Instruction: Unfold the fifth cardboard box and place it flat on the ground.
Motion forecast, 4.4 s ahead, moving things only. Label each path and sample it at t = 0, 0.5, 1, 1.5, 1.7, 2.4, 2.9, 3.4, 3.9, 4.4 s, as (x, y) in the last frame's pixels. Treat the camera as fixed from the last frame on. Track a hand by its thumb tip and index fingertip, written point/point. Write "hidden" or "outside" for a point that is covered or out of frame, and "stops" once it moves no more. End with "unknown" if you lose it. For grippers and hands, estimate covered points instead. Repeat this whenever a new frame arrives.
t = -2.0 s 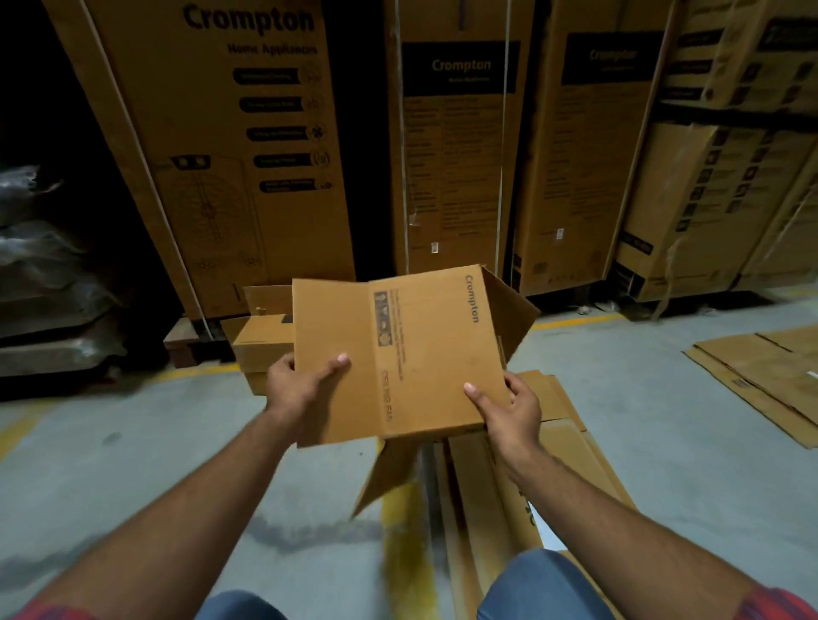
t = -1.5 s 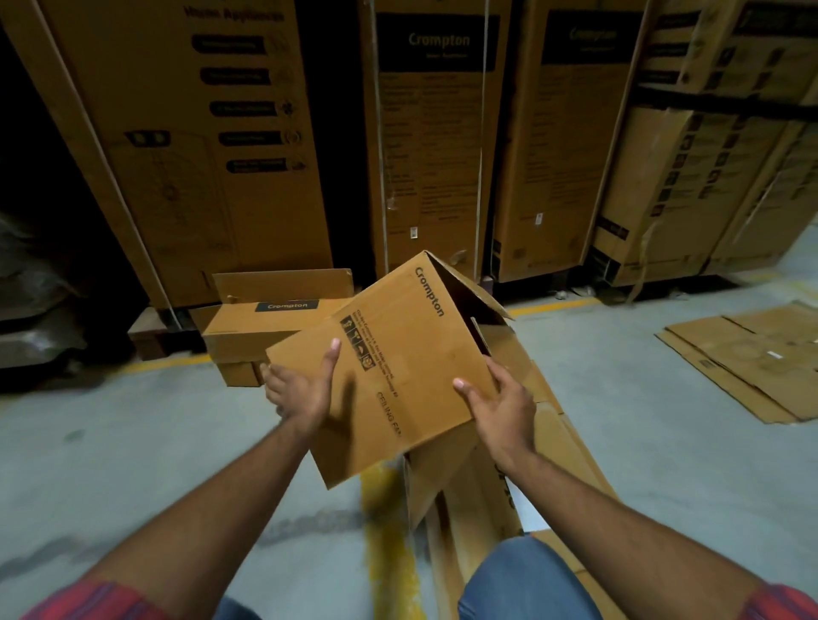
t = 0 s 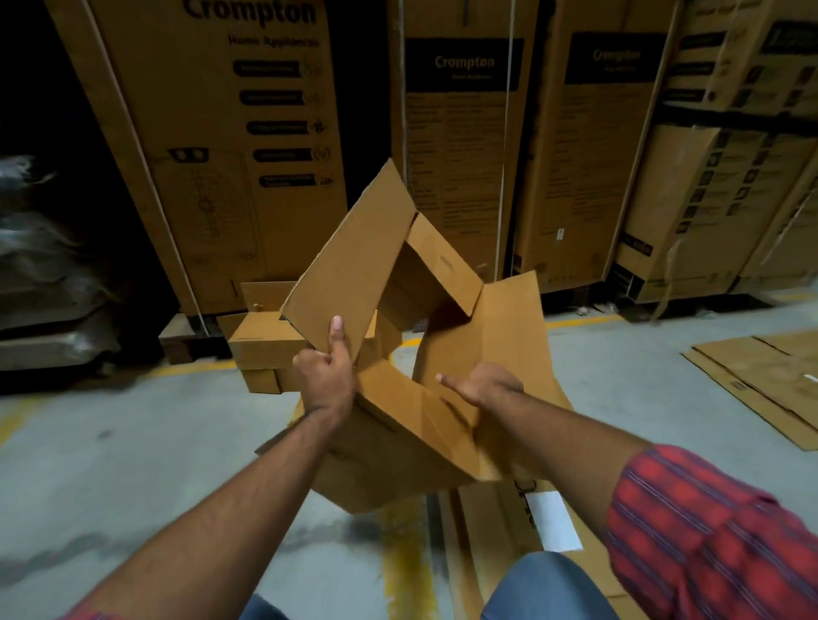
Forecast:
brown Crompton ceiling fan box: (415, 352) (428, 359) (419, 373) (400, 369) (403, 371) (396, 383) (417, 381) (420, 391) (396, 416) (394, 390)
left hand: (340, 321)/(350, 346) (313, 330)/(330, 361) (316, 343)/(320, 355) (281, 353)/(285, 353) (284, 354)/(283, 354) (282, 373)/(277, 370) (394, 449)/(376, 400) (412, 329)/(395, 312) (353, 332)/(357, 326) (332, 328)/(330, 319)
right hand: (438, 375)/(477, 382) (440, 365)/(458, 402) (392, 429)/(397, 405) (460, 326)/(476, 281) (467, 316)/(509, 269) (513, 285)/(525, 280) (490, 257)/(496, 257) (431, 280)/(430, 273) (365, 338)/(352, 326) (360, 427)/(397, 329)

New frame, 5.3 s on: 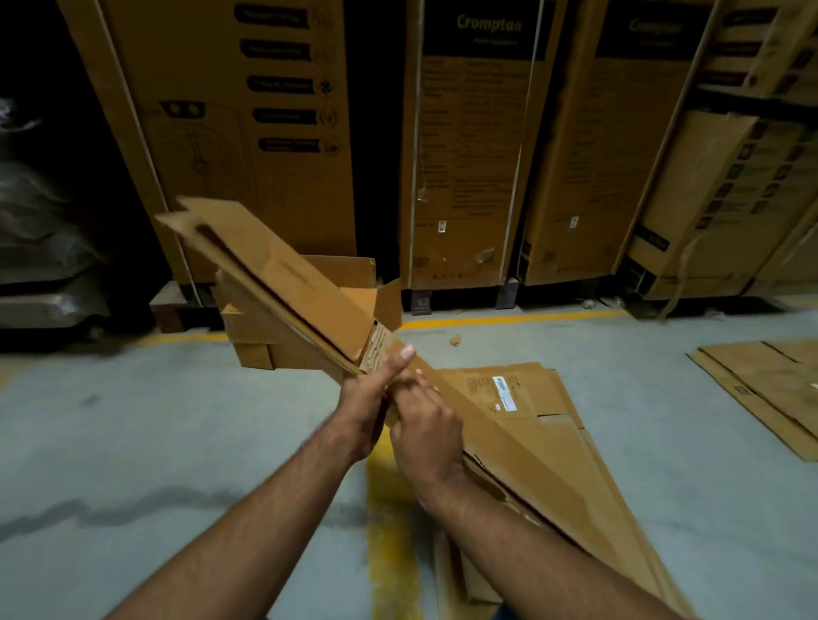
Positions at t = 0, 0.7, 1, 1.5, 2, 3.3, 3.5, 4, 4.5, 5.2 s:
brown Crompton ceiling fan box: (390, 377) (413, 441) (381, 404) (332, 353) (371, 393) (531, 421) (533, 456) (521, 489) (515, 486) (519, 478)
left hand: (417, 347)/(414, 365) (332, 387)/(357, 385) (341, 381)/(360, 375) (430, 384)/(376, 323) (426, 416)/(400, 374) (470, 464)/(441, 480) (476, 480)/(445, 478) (465, 510)/(444, 514) (466, 503)/(443, 504) (446, 509)/(425, 474)
right hand: (402, 413)/(388, 374) (348, 488)/(335, 439) (362, 456)/(364, 449) (406, 423)/(394, 404) (438, 386)/(440, 359) (599, 372)/(602, 352) (590, 408)/(597, 393) (576, 451)/(583, 436) (531, 509)/(544, 481) (502, 534)/(516, 505)

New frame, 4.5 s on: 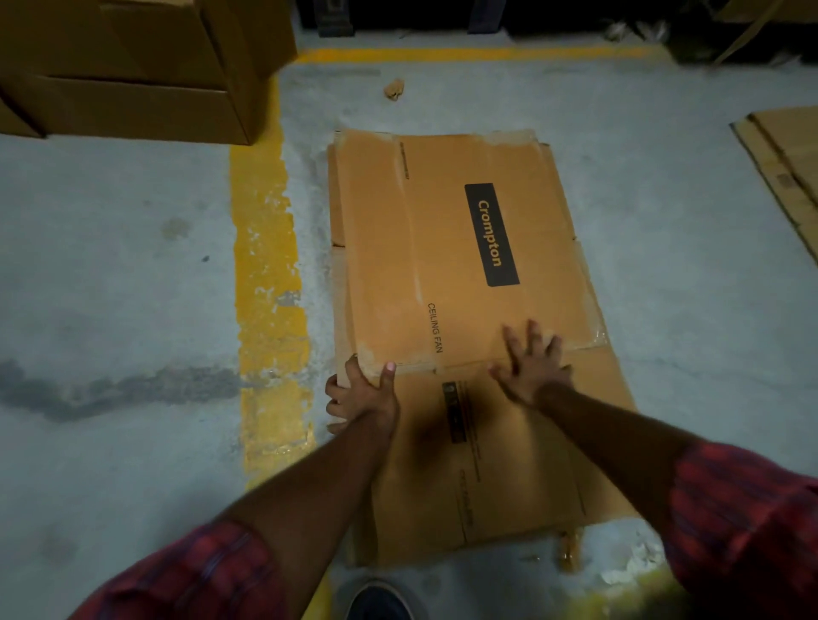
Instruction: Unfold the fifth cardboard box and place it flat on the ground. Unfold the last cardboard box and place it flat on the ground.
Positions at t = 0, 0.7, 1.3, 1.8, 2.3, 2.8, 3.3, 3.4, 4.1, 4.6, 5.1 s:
brown Crompton ceiling fan box: (467, 335) (484, 334) (451, 312) stops
brown Crompton ceiling fan box: (134, 64) (134, 64) (134, 64) (134, 64) (134, 64) (134, 64) (134, 64) (134, 64) (134, 64) outside outside
left hand: (390, 362)/(357, 360) (353, 384)/(321, 331) outside unknown
right hand: (486, 365)/(510, 323) (440, 402)/(465, 358) (225, 302)/(300, 206) unknown

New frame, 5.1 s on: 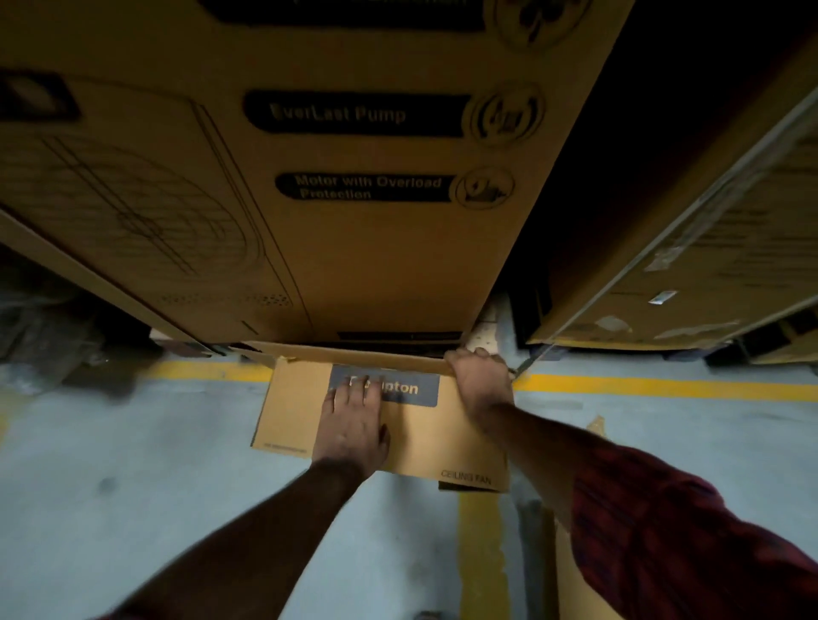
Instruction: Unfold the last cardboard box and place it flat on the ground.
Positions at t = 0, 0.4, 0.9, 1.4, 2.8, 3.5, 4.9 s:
brown Crompton ceiling fan box: (383, 415) (408, 462) outside hidden hidden outside outside
left hand: (389, 422)/(376, 372) (415, 446)/(384, 336) unknown
right hand: (468, 371)/(451, 358) (492, 456)/(488, 457) unknown

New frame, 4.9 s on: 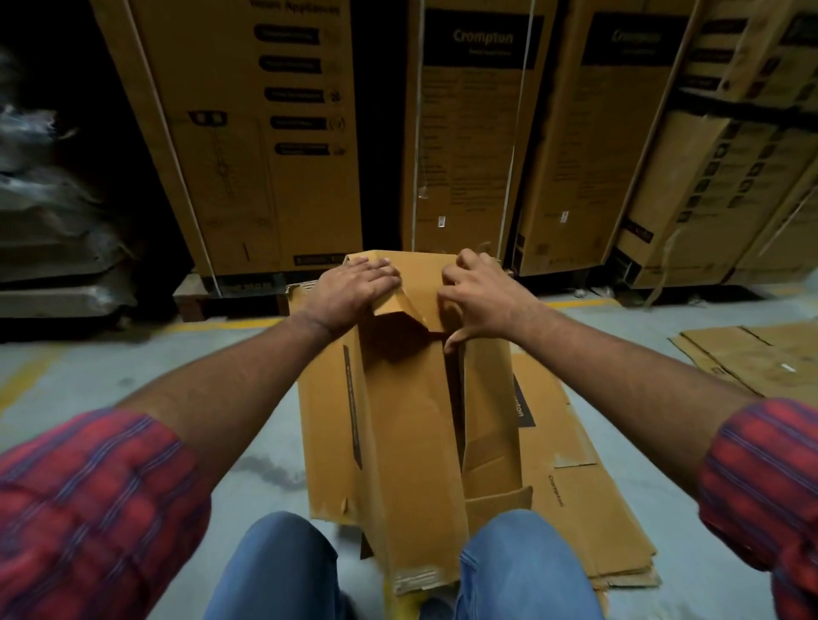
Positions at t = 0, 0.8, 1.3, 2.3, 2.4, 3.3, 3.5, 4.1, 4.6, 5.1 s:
brown Crompton ceiling fan box: (409, 409) (422, 394) (435, 408) (444, 420) (438, 413) (445, 351) (438, 346) (443, 365) (443, 382) (429, 382)
left hand: (374, 302)/(400, 275) (318, 270)/(338, 252) (354, 296)/(298, 313) (452, 367)/(388, 342) (436, 363)/(377, 336) (347, 337)/(349, 342) (337, 336)/(339, 342) (443, 459)/(424, 436) (446, 343)/(431, 333) (351, 305)/(361, 341)
right hand: (443, 343)/(443, 291) (515, 353)/(517, 337) (509, 335)/(511, 340) (505, 339)/(506, 335) (511, 344)/(511, 336) (520, 326)/(520, 326) (515, 319)/(520, 316) (513, 315)/(511, 313) (499, 313)/(495, 309) (480, 331)/(476, 326)

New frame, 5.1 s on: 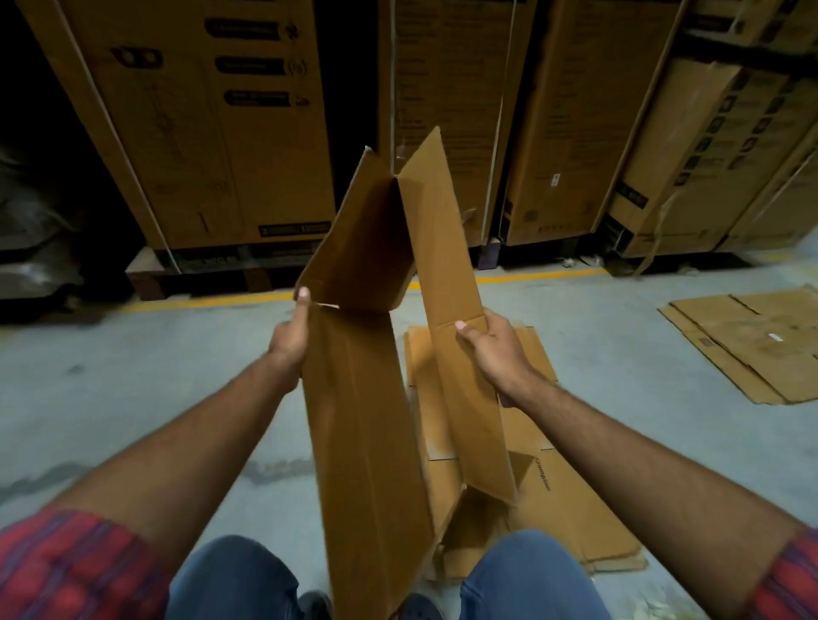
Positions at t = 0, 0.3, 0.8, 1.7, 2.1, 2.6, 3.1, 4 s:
brown Crompton ceiling fan box: (403, 377) (398, 378) (398, 385) (478, 371) (519, 455) (505, 455) (499, 450) (494, 419)
left hand: (306, 288)/(323, 328) (351, 301)/(387, 335) (402, 325)/(400, 330) (425, 335)/(415, 334) (451, 412)/(435, 405) (468, 474)/(431, 461) (467, 512)/(433, 484) (465, 302)/(435, 272)
right hand: (461, 318)/(457, 310) (418, 324)/(429, 312) (376, 364)/(386, 326) (563, 372)/(548, 392) (586, 428)/(598, 438) (545, 479)/(570, 468) (513, 524)/(526, 489) (515, 297)/(543, 286)

